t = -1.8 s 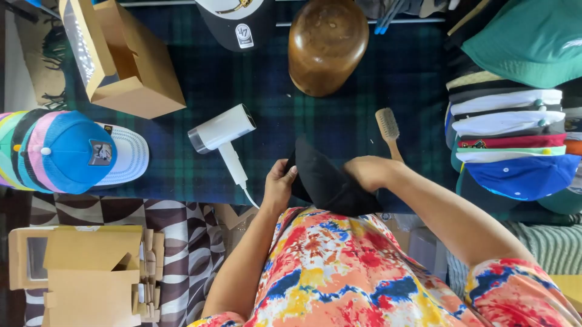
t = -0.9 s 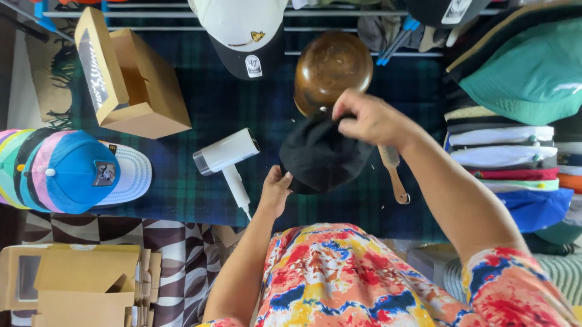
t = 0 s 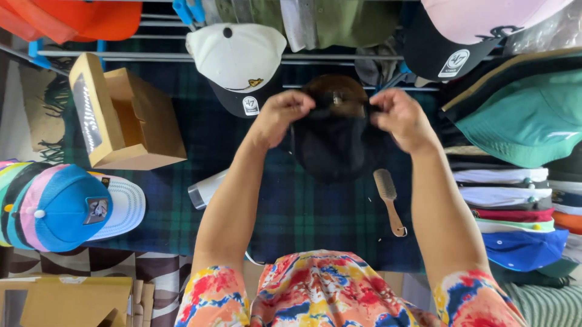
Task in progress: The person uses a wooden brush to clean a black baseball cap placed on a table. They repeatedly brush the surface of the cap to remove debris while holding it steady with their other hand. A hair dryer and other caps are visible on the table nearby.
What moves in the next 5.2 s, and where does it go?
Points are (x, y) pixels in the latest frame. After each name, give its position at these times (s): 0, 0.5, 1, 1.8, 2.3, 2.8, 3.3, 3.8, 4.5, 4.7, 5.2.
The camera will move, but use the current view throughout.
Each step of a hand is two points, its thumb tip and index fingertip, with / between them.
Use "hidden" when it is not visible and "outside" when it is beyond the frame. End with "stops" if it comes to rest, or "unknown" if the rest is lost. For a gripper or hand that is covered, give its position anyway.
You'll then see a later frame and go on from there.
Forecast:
black baseball cap: (335, 141) (331, 124) (332, 204) (329, 211) (330, 208) (330, 216) (328, 217) (329, 205) (332, 216) stops
wooden brush: (389, 200) (389, 200) (389, 200) (389, 200) (389, 200) (389, 200) (389, 200) (397, 194) (409, 184) (357, 224) (369, 191)
left hand: (311, 109)/(314, 102) (299, 87)/(304, 87) (294, 175)/(298, 167) (280, 218)/(283, 211) (291, 236)/(291, 232) (336, 171)/(334, 164) (286, 222)/(279, 216) (313, 265)/(309, 273) (333, 254)/(339, 247) (331, 253)/(339, 249) (349, 261)/(354, 253)
right hand: (368, 122)/(369, 103) (367, 86)/(355, 90) (371, 178)/(355, 174) (380, 201)/(373, 196) (360, 240)/(361, 227) (339, 170)/(334, 164) (332, 170)/(328, 163) (341, 160)/(334, 161) (410, 223)/(421, 209) (387, 245)/(395, 227) (388, 215)/(391, 199)

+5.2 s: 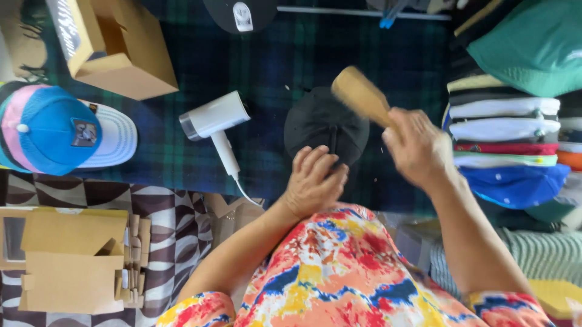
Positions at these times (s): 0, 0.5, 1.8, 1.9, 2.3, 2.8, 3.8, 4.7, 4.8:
wooden brush: (367, 100) (338, 110) (343, 80) (339, 98) (384, 98) (397, 117) (402, 90) (372, 101) (389, 91)
left hand: (342, 177)/(348, 167) (347, 166)/(362, 156) (306, 160)/(296, 137) (292, 161)/(286, 148) (291, 173)/(292, 173) (293, 172)/(293, 174) (293, 173)/(290, 173) (294, 186)/(294, 187) (296, 186)/(296, 188)
right hand: (386, 129)/(390, 112) (368, 130)/(364, 123) (367, 117)/(365, 96) (362, 133)/(357, 116) (386, 140)/(389, 121) (392, 151)/(399, 133) (390, 127)/(392, 108) (383, 116)/(379, 105) (389, 128)/(392, 113)

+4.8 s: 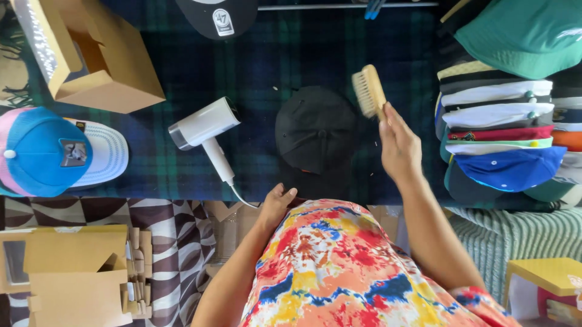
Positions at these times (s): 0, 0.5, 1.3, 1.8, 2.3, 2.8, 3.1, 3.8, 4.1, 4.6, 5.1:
black baseball cap: (316, 140) (321, 139) (317, 139) (323, 145) (316, 135) (318, 127) (317, 134) (317, 134) (312, 134) stops
wooden brush: (372, 95) (376, 141) (344, 144) (374, 140) (351, 100) (276, 88) (320, 112) (312, 71) (278, 91) (267, 101) (288, 92)
left hand: (292, 190)/(292, 192) (299, 190)/(298, 193) (296, 189)/(297, 187) (299, 191)/(299, 189) (294, 186)/(291, 190) (289, 115)/(294, 118) (305, 115)/(288, 124) (300, 81)/(281, 91) (273, 99)/(263, 110) (261, 109)/(252, 121) (283, 87)/(273, 99)
right hand: (379, 127)/(382, 111) (378, 168)/(380, 153) (360, 172)/(363, 155) (380, 157)/(383, 142) (377, 116)/(379, 102) (305, 158)/(304, 139) (306, 164)/(303, 159) (307, 165)/(306, 163) (304, 164)/(302, 162) (308, 166)/(306, 164) (308, 167)/(307, 166)

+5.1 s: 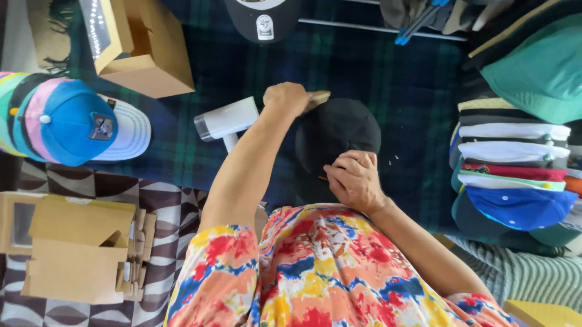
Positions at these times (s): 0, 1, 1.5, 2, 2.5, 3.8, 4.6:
wooden brush: (313, 100) (286, 149) (321, 121) (326, 134) (338, 131) (358, 95) (370, 109)
left hand: (309, 94)/(297, 104) (282, 168)/(284, 178) (310, 152)/(299, 155) (306, 154)/(299, 156) (312, 138)/(301, 136) (338, 100)/(316, 103) (355, 112)/(333, 113)
right hand: (327, 173)/(325, 172) (344, 105)/(347, 94) (366, 105)/(358, 99) (366, 102)/(356, 99) (380, 118)/(375, 118) (329, 178)/(330, 174) (339, 175)/(340, 175)

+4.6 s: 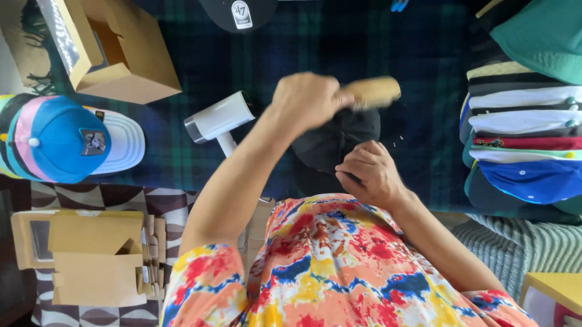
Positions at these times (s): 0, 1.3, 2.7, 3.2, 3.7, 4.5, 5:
black baseball cap: (336, 144) (335, 142) (336, 133) stops
wooden brush: (366, 94) (319, 158) (357, 115) (386, 98) (392, 116) (361, 78) (366, 84)
left hand: (349, 98)/(326, 101) (303, 184)/(296, 188) (302, 175)/(299, 171) (301, 176)/(294, 169) (304, 175)/(302, 174) (343, 172)/(351, 158) (344, 175)/(351, 160)
right hand: (337, 170)/(339, 168) (363, 153)/(366, 153) (366, 139)/(377, 141) (390, 124)/(400, 133) (400, 129)/(395, 145) (372, 93)/(385, 110) (381, 110)/(389, 119)

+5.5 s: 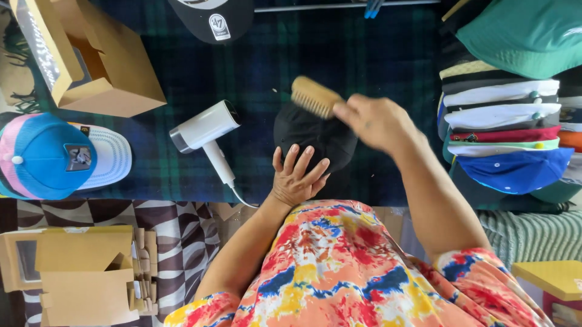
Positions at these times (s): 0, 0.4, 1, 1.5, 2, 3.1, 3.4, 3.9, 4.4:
wooden brush: (321, 100) (365, 113) (374, 135) (298, 216) (379, 168) (378, 169) (329, 174) (333, 172) (378, 118)
left hand: (325, 176)/(330, 160) (322, 175)/(321, 158) (286, 174)/(290, 172) (250, 178)/(284, 181) (289, 174)/(289, 176) (288, 176)/(289, 179) (287, 177)/(290, 178) (291, 181)/(292, 178) (293, 180)/(295, 179)
right hand: (338, 111)/(355, 117) (375, 128)/(366, 143) (379, 164)/(389, 169) (308, 215)/(323, 213) (382, 186)/(396, 188) (385, 181)/(392, 177) (346, 181)/(354, 177) (351, 179)/(361, 175) (380, 141)/(387, 146)

